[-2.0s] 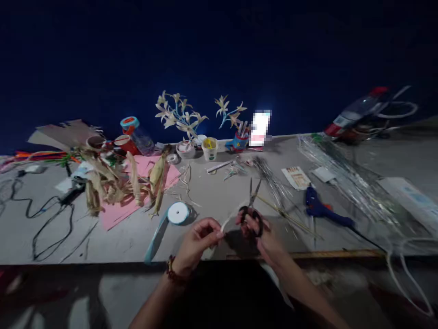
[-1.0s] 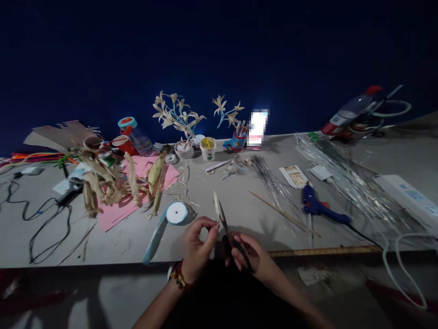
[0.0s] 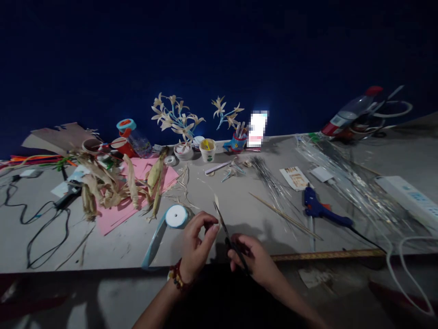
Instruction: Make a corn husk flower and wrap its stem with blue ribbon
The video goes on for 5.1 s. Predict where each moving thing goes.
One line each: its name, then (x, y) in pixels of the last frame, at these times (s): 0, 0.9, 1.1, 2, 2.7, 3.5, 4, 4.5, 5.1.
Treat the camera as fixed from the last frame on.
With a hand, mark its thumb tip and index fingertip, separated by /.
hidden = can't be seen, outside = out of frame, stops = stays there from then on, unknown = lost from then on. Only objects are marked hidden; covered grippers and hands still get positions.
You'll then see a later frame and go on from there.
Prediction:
black-handled scissors: (229, 241) (229, 241) (229, 241) (225, 232) (242, 213) (237, 233) (234, 242) (234, 245) (235, 246)
pale corn husk strip: (218, 207) (218, 205) (218, 204) (207, 215) (222, 231) (214, 219) stops
left hand: (215, 225)/(218, 228) (216, 219)/(216, 227) (216, 219)/(217, 227) (208, 218)/(206, 224) (211, 217)/(210, 221) (218, 221)/(216, 226) stops
right hand: (222, 252)/(231, 255) (218, 252)/(232, 256) (219, 251)/(231, 256) (218, 238)/(231, 247) (226, 233)/(230, 223) (230, 247)/(234, 244) (231, 266)/(236, 263) (231, 265)/(236, 266) (227, 265)/(239, 263)

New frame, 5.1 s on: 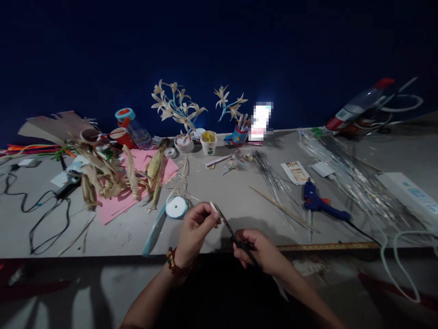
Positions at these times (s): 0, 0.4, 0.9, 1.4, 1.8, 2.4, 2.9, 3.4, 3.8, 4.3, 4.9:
black-handled scissors: (234, 236) (235, 233) (234, 235) (235, 236) (236, 237) (236, 235) (238, 211) (235, 207) stops
pale corn husk strip: (214, 208) (217, 209) (219, 213) (219, 216) (220, 217) (219, 218) (219, 213) (217, 211) (223, 215) (228, 215) (225, 217)
left hand: (219, 211)/(216, 217) (219, 214)/(217, 220) (222, 220)/(219, 228) (222, 222)/(218, 229) (222, 221)/(218, 230) (222, 222)/(216, 228) (223, 217)/(217, 221) (222, 213)/(215, 217) (215, 213)/(219, 201) (224, 215)/(227, 218) (214, 212)/(218, 216)
right hand: (226, 254)/(238, 252) (229, 248)/(240, 252) (227, 253)/(241, 253) (227, 251)/(244, 254) (228, 252)/(245, 253) (228, 248)/(248, 251) (250, 221)/(249, 212) (234, 221)/(235, 217) (226, 216)/(229, 224) (232, 214)/(229, 216) (234, 217)/(232, 220)

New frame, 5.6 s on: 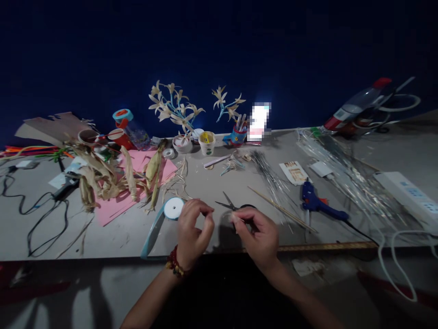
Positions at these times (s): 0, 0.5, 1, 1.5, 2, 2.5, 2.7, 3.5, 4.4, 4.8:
left hand: (211, 214)/(217, 215) (213, 214)/(217, 218) (220, 220)/(227, 221) (221, 223)/(223, 230) (220, 223)/(224, 230) (218, 221)/(220, 230) (220, 221)/(221, 230) (223, 221)/(226, 226) (222, 220)/(224, 229) (223, 220)/(224, 229)

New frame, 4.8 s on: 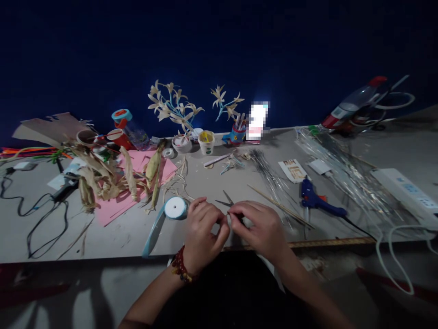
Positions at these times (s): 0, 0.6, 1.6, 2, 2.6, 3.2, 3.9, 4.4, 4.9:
pale corn husk strip: (228, 215) (236, 209) (228, 226) (225, 225) (229, 234) (231, 247) (234, 240) (235, 238) (234, 242)
left hand: (224, 218)/(225, 226) (219, 216)/(221, 226) (216, 217)/(227, 218) (216, 221)/(224, 215) (227, 233)/(226, 234) (230, 248)/(226, 249) (231, 238)/(226, 240) (232, 236)/(227, 239) (231, 242)/(226, 241)
right hand: (234, 212)/(231, 216) (241, 208)/(237, 209) (232, 230)/(230, 230) (227, 234)/(233, 240) (230, 233)/(234, 238) (235, 245)/(236, 246) (239, 238)/(240, 240) (233, 238)/(235, 238) (236, 240)/(236, 243)

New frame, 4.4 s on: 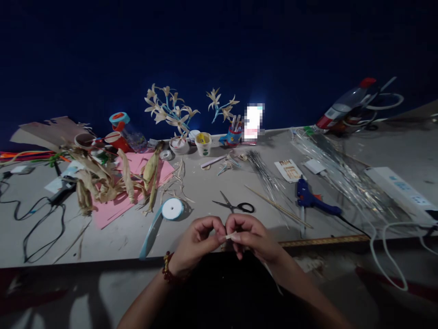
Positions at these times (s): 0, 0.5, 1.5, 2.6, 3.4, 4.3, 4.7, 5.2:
pale corn husk strip: (230, 237) (228, 241) (229, 249) (226, 241) (228, 247) (229, 262) (226, 260) (221, 241)
left hand: (227, 235)/(222, 239) (225, 241)/(221, 240) (225, 250)/(220, 251) (225, 240)/(223, 242) (223, 246)/(221, 248) (228, 256)/(223, 257) (220, 256)/(215, 258) (215, 241)/(212, 244)
right hand: (228, 236)/(230, 237) (231, 239)/(230, 241) (233, 244)/(232, 249) (226, 238)/(231, 240) (229, 238)/(234, 242) (227, 258)/(231, 257) (233, 259)/(232, 257) (228, 236)/(227, 239)

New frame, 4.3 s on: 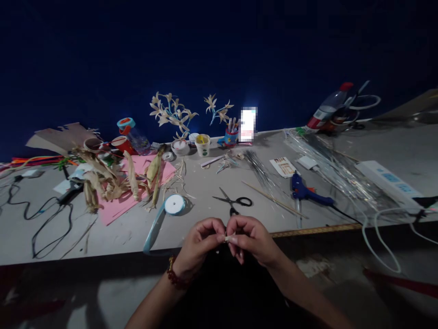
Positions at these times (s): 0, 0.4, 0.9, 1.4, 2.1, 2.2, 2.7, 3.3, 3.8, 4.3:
pale corn husk strip: (227, 239) (224, 236) (219, 221) (218, 210) (204, 170) (206, 167) (205, 166) hidden hidden hidden
pale corn husk strip: hidden hidden hidden hidden hidden hidden hidden hidden (187, 192) (218, 213)
left hand: (226, 235)/(222, 238) (219, 234)/(215, 238) (214, 223)/(212, 227) (211, 214)/(211, 214) (201, 172)/(203, 174) (203, 170)/(205, 172) (186, 163)/(188, 163) (162, 196)/(161, 199) (180, 189)/(179, 193) (217, 205)/(217, 212)
right hand: (226, 237)/(229, 238) (230, 236)/(230, 237) (225, 217)/(225, 223) (223, 201)/(227, 209) (225, 189)/(225, 196) (228, 189)/(229, 197) (230, 192)/(230, 198) (222, 204)/(222, 209) (221, 204)/(221, 209) (217, 198)/(220, 206)

